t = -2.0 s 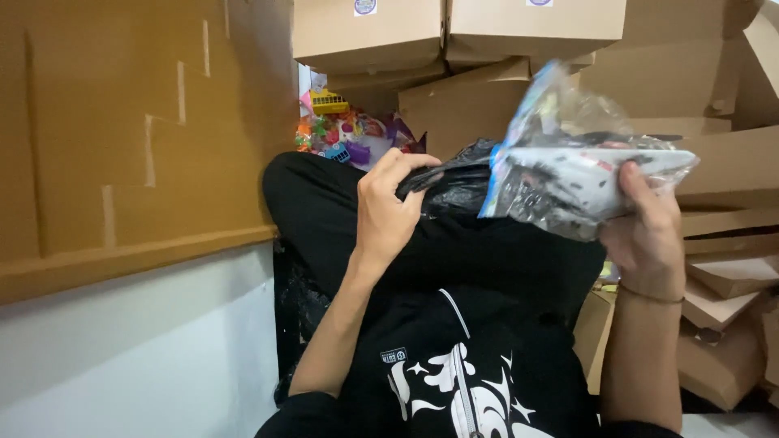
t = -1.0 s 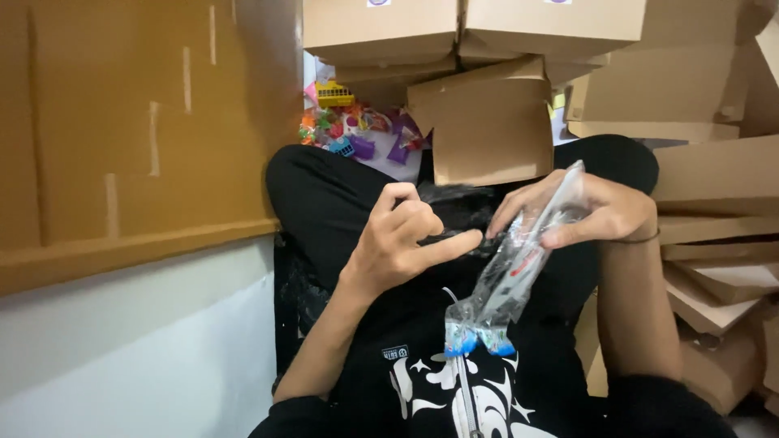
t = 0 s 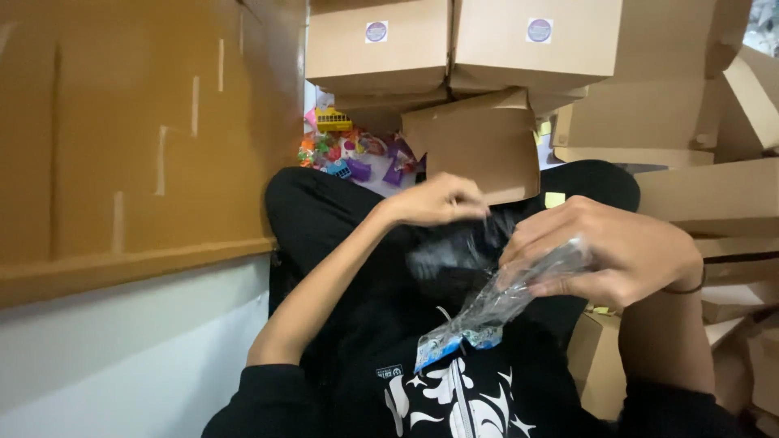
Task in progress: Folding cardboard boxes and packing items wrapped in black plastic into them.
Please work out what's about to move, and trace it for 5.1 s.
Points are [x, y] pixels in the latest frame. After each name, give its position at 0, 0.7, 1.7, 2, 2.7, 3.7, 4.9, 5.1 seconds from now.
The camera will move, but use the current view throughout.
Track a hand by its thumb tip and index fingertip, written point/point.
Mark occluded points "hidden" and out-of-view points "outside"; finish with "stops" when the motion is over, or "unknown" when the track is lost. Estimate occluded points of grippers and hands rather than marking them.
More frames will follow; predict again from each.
clear plastic toy packet with blue header: [505, 298] [624, 235] [578, 197] [592, 185] [599, 192] [542, 189] hidden hidden
black plastic bag: [460, 253] [488, 177] [489, 177] [504, 166] [502, 179] [493, 160] [487, 200] [507, 188]
left hand: [478, 214]/[489, 204] [424, 157]/[424, 127] [420, 192]/[444, 168] [444, 205]/[433, 219] [463, 215]/[448, 192] [462, 215]/[462, 209] [474, 232]/[470, 222] [471, 232]/[474, 234]
right hand: [543, 290]/[505, 289] [657, 240]/[636, 189] [591, 174]/[583, 175] [615, 159]/[609, 161] [534, 207]/[584, 154] [520, 172]/[536, 135] [481, 199]/[508, 148] [494, 192]/[508, 152]

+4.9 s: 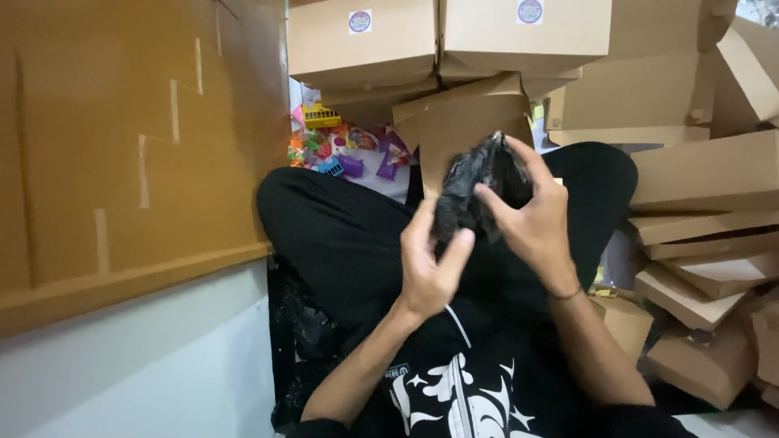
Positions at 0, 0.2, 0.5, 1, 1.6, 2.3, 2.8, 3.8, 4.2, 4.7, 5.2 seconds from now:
black plastic bag: [481, 192] [501, 178] [465, 211] [468, 200] [480, 179] [482, 208] [472, 151] [451, 170] [394, 201] [377, 199] [335, 190]
brown cardboard box with round sticker: [465, 127] [465, 127] [465, 127] [465, 127] [465, 127] [465, 127] [465, 127] [461, 128] [382, 161] [370, 156] [333, 138]
brown cardboard box with round sticker: [527, 30] [527, 30] [527, 30] [527, 30] [527, 30] [527, 30] [527, 30] [550, 17] [506, 55] [495, 166] [495, 166]
left hand: [468, 226]/[464, 216] [466, 226]/[469, 228] [440, 199]/[440, 205] [452, 186]/[447, 173] [475, 224]/[480, 213] [457, 203]/[456, 195] [469, 180]/[445, 170] [353, 213]/[395, 165] [347, 260]/[373, 198] [334, 264]/[346, 199] [330, 246]/[343, 193]
right hand: [476, 191]/[501, 137] [489, 183]/[500, 141] [471, 209]/[490, 147] [471, 219]/[498, 138] [513, 176]/[510, 166] [532, 162]/[502, 176] [495, 154]/[515, 123] [485, 188]/[497, 127] [429, 236]/[436, 175] [413, 228]/[416, 180] [531, 210]/[505, 170]

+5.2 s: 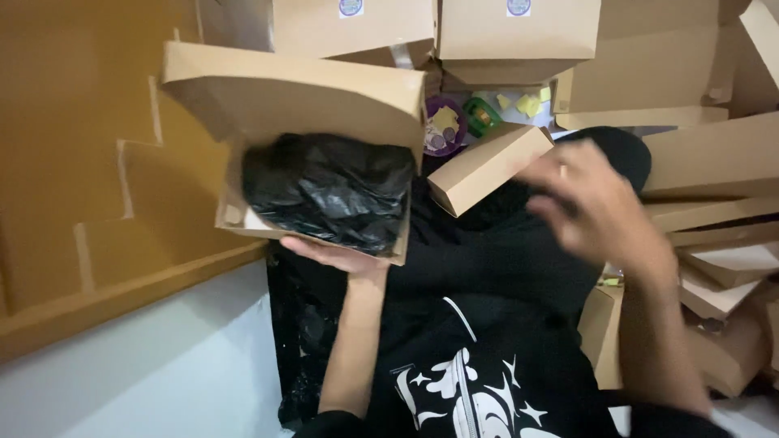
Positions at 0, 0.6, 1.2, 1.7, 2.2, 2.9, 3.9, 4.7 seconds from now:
black plastic bag: [329, 191] [350, 211] [351, 212] [375, 194] [384, 172] [389, 173] [398, 184] [387, 189]
brown cardboard box with round sticker: [314, 152] [343, 167] [340, 163] [362, 148] [374, 139] [393, 129] [430, 132] [396, 136]
brown cardboard box with round sticker: [489, 168] [504, 141] outside outside stops
left hand: [324, 250]/[337, 193] [321, 242]/[331, 199] [317, 245]/[331, 181] [311, 241]/[327, 171] [298, 221]/[348, 141] [308, 238]/[341, 158] [358, 241]/[380, 169] [345, 255]/[347, 184]
right hand: [533, 210]/[505, 169] [530, 149]/[500, 114] outside outside [494, 163]/[507, 82] [554, 235]/[598, 214] [436, 213]/[401, 168] [437, 248]/[447, 133]

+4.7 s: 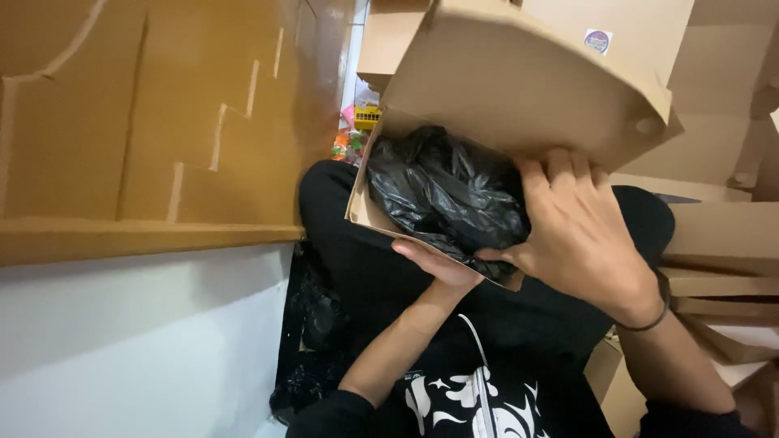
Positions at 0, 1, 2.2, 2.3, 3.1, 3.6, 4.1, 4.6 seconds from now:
black plastic bag: [448, 195] [440, 192] [454, 177] [451, 173] [454, 142] [437, 145] [455, 150] [451, 151]
brown cardboard box with round sticker: [493, 140] [498, 141] [510, 120] [518, 118] [495, 96] [489, 102] [505, 101] [499, 103]
left hand: [392, 250]/[403, 186] [394, 250]/[408, 183] [424, 222]/[434, 185] [431, 221]/[440, 185] [421, 201]/[435, 147] [424, 205]/[439, 167] [428, 204]/[441, 152] [420, 198]/[452, 136]
right hand: [487, 257]/[523, 150] [507, 234]/[504, 142] [513, 182]/[503, 112] [475, 174]/[470, 102] [494, 180]/[544, 100] [480, 196]/[516, 131] [497, 195]/[534, 103] [447, 180]/[413, 124]

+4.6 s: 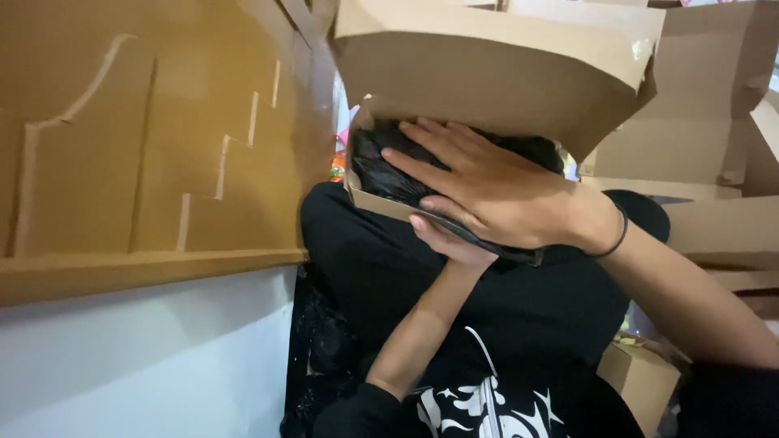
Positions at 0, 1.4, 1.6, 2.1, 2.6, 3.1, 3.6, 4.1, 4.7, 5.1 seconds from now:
black plastic bag: [438, 173] [447, 174] [452, 167] hidden hidden hidden hidden [453, 161] hidden hidden
brown cardboard box with round sticker: [481, 124] [464, 120] [476, 111] [448, 155] [446, 155] [457, 145] [460, 141] [463, 147] [469, 167] [533, 240]
left hand: [413, 218]/[440, 158] [387, 207]/[414, 143] [376, 193]/[414, 130] [385, 188]/[431, 139] [402, 205]/[439, 155] [491, 214]/[498, 180] [495, 209]/[502, 174] [500, 213]/[499, 175] [522, 239]/[523, 187] [547, 333]/[556, 258]
right hand: [434, 203]/[398, 153] [578, 156]/[570, 108] [586, 169]/[583, 128] [541, 248]/[542, 195] [534, 222]/[540, 186] [546, 222]/[554, 195] [537, 213]/[548, 196] [559, 204]/[575, 178] [556, 243]/[562, 165] [503, 229]/[484, 117]

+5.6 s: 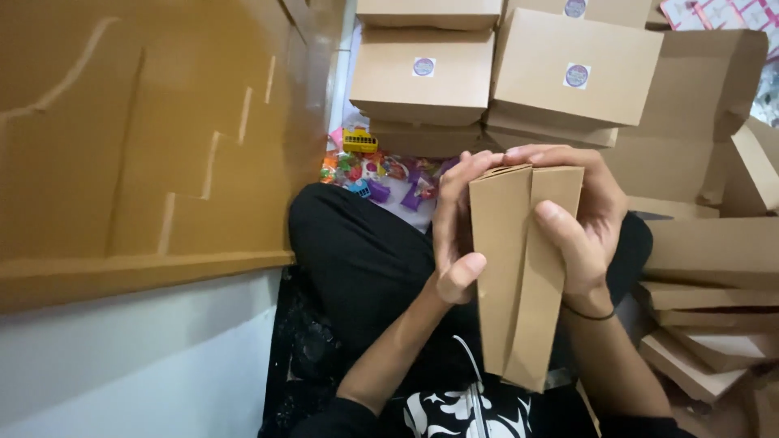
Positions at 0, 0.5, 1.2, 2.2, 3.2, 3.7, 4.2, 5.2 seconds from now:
brown cardboard box with round sticker: [523, 268] [533, 280] [537, 279] [547, 284] [530, 287] [532, 291] [535, 297] [473, 166]
left hand: [484, 263]/[487, 163] [507, 270]/[497, 192] [491, 278]/[464, 216] [491, 275]/[486, 207] [507, 270]/[506, 233] [497, 257]/[503, 238] [480, 235]/[495, 190] [351, 169]/[378, 106]
right hand: [541, 213]/[535, 166] [569, 222]/[555, 180] [609, 218]/[594, 191] [639, 207]/[620, 180] [556, 192]/[538, 195] [552, 188]/[534, 194] [517, 197]/[502, 195] [510, 227]/[520, 217]

